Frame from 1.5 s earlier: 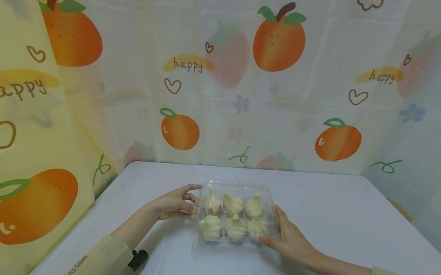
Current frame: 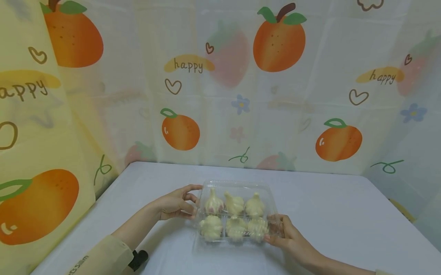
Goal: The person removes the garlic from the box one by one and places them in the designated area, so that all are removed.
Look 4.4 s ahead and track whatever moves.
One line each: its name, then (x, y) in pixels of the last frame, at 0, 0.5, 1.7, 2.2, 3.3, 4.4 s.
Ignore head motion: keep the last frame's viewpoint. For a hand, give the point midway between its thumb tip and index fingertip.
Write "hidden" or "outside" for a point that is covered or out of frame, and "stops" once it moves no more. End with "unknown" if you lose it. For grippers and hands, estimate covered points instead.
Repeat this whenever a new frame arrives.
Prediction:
right hand: (262, 223) (263, 226) (264, 228) (267, 231) (265, 227) (270, 201)

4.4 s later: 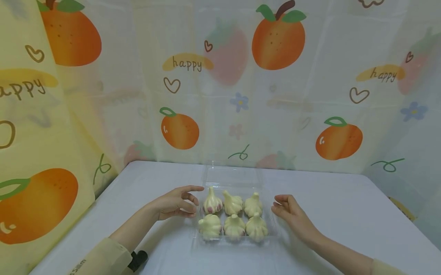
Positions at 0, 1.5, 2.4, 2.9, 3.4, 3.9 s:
right hand: (269, 201) (256, 185) (248, 190) (249, 201) (247, 216) (248, 221)

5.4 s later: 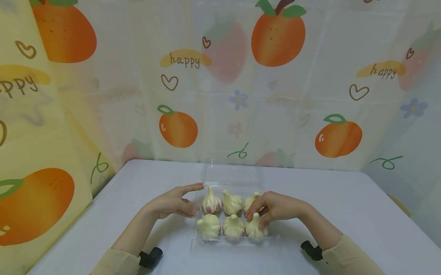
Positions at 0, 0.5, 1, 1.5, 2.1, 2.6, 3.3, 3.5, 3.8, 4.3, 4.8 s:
white garlic bulb: (256, 228) (257, 229) (256, 230) (256, 225) (258, 219) (261, 212) (274, 194) (280, 188) (285, 184) (287, 185) (295, 184)
right hand: (247, 223) (247, 224) (247, 224) (248, 219) (252, 213) (257, 205) (270, 188) (277, 182) (282, 178) (283, 178) (289, 175)

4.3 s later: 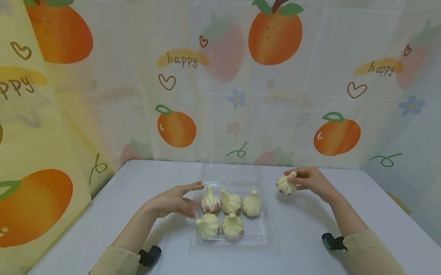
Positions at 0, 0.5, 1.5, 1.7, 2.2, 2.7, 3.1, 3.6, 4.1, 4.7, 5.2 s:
white garlic bulb: (286, 184) (293, 183) (300, 186) stops
right hand: (282, 177) (287, 174) (293, 178) (293, 178) (293, 179) (294, 180) (294, 178) (304, 157) (299, 155) (276, 161) (253, 174)

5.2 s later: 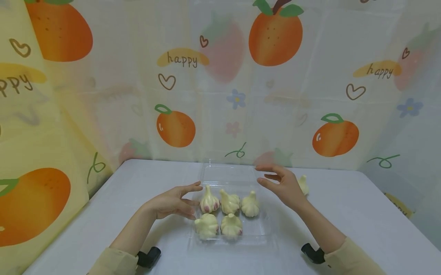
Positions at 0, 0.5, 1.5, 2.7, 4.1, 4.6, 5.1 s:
white garlic bulb: (231, 226) (231, 226) (231, 226) (231, 227) (231, 225) (233, 220) (236, 212)
right hand: (253, 174) (240, 187) (224, 211) (223, 221) (223, 218) (225, 213) (230, 205)

